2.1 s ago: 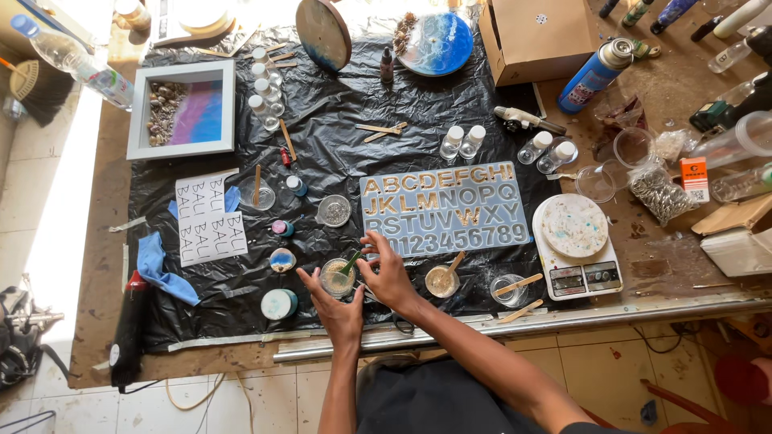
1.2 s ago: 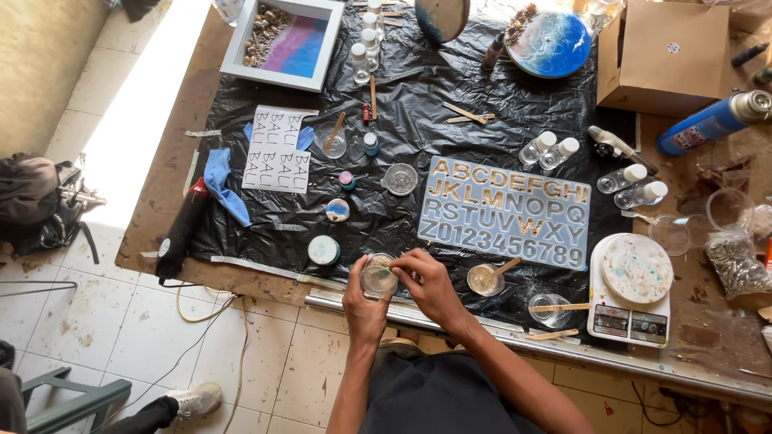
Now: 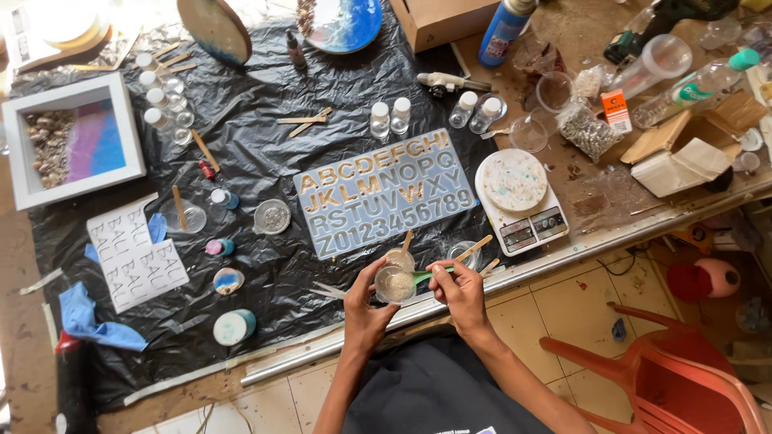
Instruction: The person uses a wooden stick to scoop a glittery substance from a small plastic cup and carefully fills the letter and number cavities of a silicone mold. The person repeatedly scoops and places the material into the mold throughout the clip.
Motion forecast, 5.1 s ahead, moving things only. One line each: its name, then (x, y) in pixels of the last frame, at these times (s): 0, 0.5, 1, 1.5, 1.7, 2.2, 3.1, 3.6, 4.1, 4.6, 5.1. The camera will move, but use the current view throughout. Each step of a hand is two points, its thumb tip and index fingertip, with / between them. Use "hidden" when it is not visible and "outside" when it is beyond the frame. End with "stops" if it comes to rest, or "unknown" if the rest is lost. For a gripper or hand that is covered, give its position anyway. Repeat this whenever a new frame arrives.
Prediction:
small clear container of sand: (394, 285) (382, 285) (376, 283) (355, 283) (339, 285) (328, 285) (294, 289) (286, 278) stops
green plastic spoon: (427, 275) (410, 273) (404, 271) (421, 259) (418, 257) (420, 254) (298, 271) (292, 264) stops
wooden stirring stick: (407, 244) (407, 244) (407, 244) (407, 244) (407, 244) (407, 244) (407, 244) (407, 244) (403, 254) (404, 270) (399, 265)
left hand: (402, 295)/(384, 256) (392, 295)/(371, 257) (389, 293)/(367, 256) (374, 295)/(342, 262) (361, 294)/(324, 266) (348, 291)/(312, 270) (316, 294)/(274, 284) (313, 295)/(249, 288) (390, 299)/(364, 252) (397, 289)/(380, 245) (398, 285)/(381, 245)
right hand: (437, 266)/(427, 268) (418, 265)/(410, 268) (412, 259)/(404, 262) (434, 251)/(425, 252) (427, 256)/(420, 255) (436, 249)/(428, 247) (423, 253)/(430, 228) (402, 259)/(407, 237) (398, 256)/(396, 247) (407, 274)/(403, 275) (398, 272)/(393, 275)

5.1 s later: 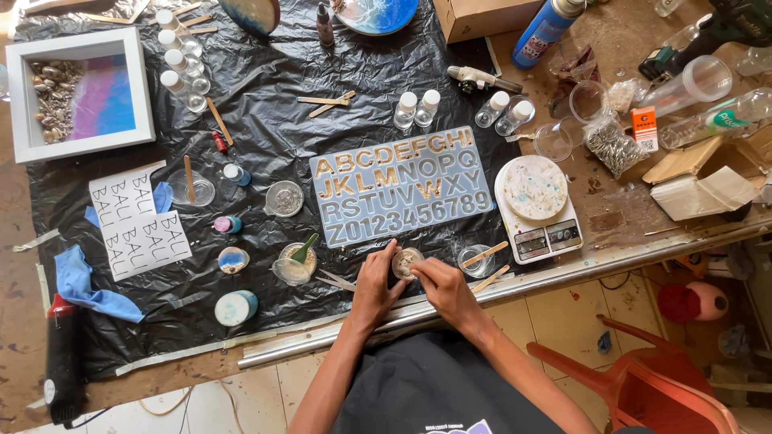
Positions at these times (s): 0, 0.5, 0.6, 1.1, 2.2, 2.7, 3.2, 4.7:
right hand: (412, 269)/(406, 272) (417, 261)/(413, 262) (414, 267)/(411, 269) (426, 257)/(421, 259) (420, 259)/(418, 262) (411, 269)/(406, 269) (414, 258)/(407, 258) (413, 264)/(406, 266)

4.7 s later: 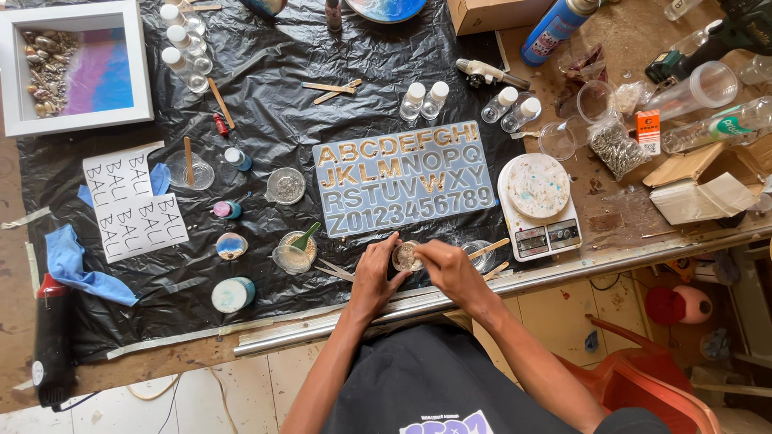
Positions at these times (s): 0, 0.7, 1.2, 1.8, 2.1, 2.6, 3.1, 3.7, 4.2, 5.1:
right hand: (417, 257)/(410, 258) (408, 259)/(401, 262) (409, 267)/(402, 271) (413, 250)/(406, 258) (420, 243)/(412, 247) (419, 248)/(414, 249) (414, 258)/(409, 260) (418, 246)/(412, 248) (429, 246)/(424, 251) (426, 250)/(421, 252)

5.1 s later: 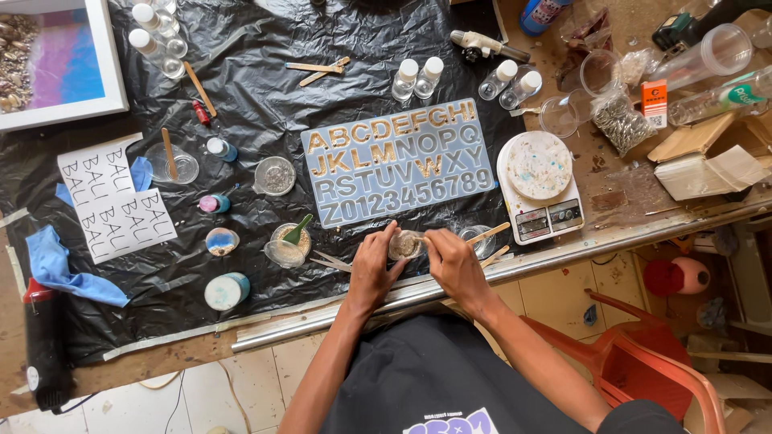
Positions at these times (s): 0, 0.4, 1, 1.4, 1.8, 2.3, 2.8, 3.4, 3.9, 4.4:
plastic cup of glittery mixture: (405, 245) (404, 244) (406, 242) (404, 245) (405, 253) (406, 259) (403, 254) (410, 257) (416, 259) (428, 236)
wooden stirring stick: (419, 239) (415, 248) (411, 253) (417, 249) (418, 240) (429, 268) (435, 257) (447, 278) (430, 269) (443, 243)
left hand: (405, 260)/(395, 220) (405, 258)/(395, 220) (405, 260)/(393, 218) (402, 258)/(392, 218) (410, 264)/(404, 231) (408, 268)/(397, 239) (414, 264)/(386, 233) (422, 265)/(392, 234) (424, 273)/(402, 240) (438, 248)/(414, 216)
right hand: (425, 240)/(420, 242) (420, 238)/(415, 242) (418, 250)/(411, 252) (425, 247)/(420, 250) (427, 249)/(419, 250) (439, 261)/(431, 267) (456, 249)/(444, 252) (478, 296)/(471, 288) (438, 266)/(431, 267) (445, 246)/(439, 248)

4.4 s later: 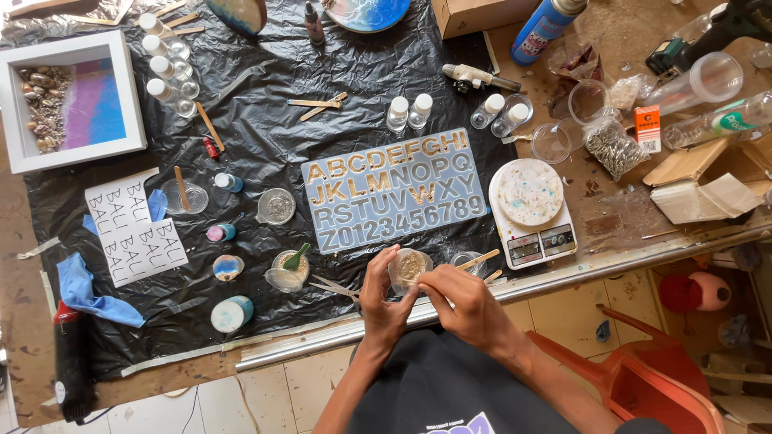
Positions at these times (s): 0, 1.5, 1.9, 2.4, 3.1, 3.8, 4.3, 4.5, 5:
plastic cup of glittery mixture: (409, 269) (408, 255) (390, 254) (384, 216) (380, 234) (378, 242) (382, 230) (382, 233) (374, 244)
wooden stirring stick: (416, 280) (437, 273) (397, 251) (393, 207) (384, 216) (381, 231) (399, 227) (401, 231) (388, 241)
left hand: (419, 279)/(395, 250) (427, 263)/(390, 239) (401, 265)/(379, 237) (393, 225)/(372, 204) (391, 240)/(363, 222) (390, 245)/(364, 233) (392, 236)/(372, 216) (394, 240)/(374, 219) (388, 249)/(366, 231)
right hand: (419, 282)/(412, 284) (473, 288)/(466, 283) (414, 263)/(411, 260) (410, 217)/(405, 211) (403, 227)/(397, 223) (401, 237)/(393, 236) (410, 235)/(405, 224) (410, 238)/(410, 221) (502, 278)/(520, 265)

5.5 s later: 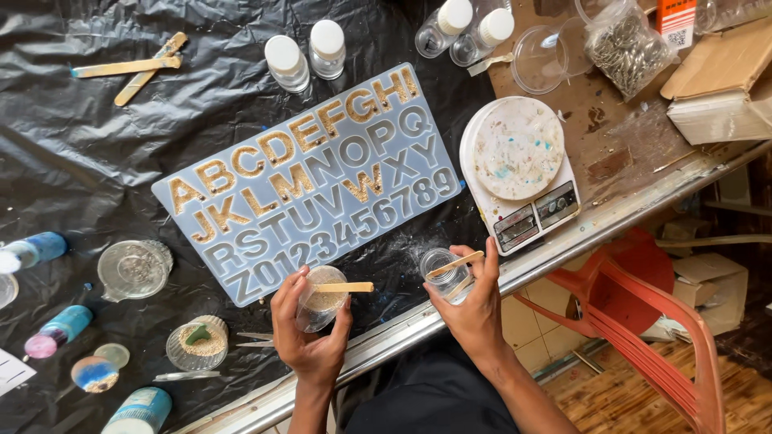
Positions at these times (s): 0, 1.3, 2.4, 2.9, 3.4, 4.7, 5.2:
plastic cup of glittery mixture: (321, 297) (234, 372) (319, 217) (303, 225) (303, 242) stops
wooden stirring stick: (341, 287) (248, 363) (337, 202) (330, 213) (305, 233) stops
clear plastic resin cup: (446, 274) (280, 319) (276, 324) stops
wooden resin stick: (455, 264) (273, 312) (274, 318) stops
left hand: (343, 295)/(304, 283) (264, 365)/(203, 366) (342, 219)/(293, 203) (323, 220)/(279, 214) (326, 237)/(276, 235) stops
right hand: (427, 283)/(489, 240) (296, 336)/(272, 290) (345, 200)/(344, 188) (338, 218)/(337, 216) (338, 186)/(319, 140) (325, 205)/(290, 142) (353, 178)/(316, 150)

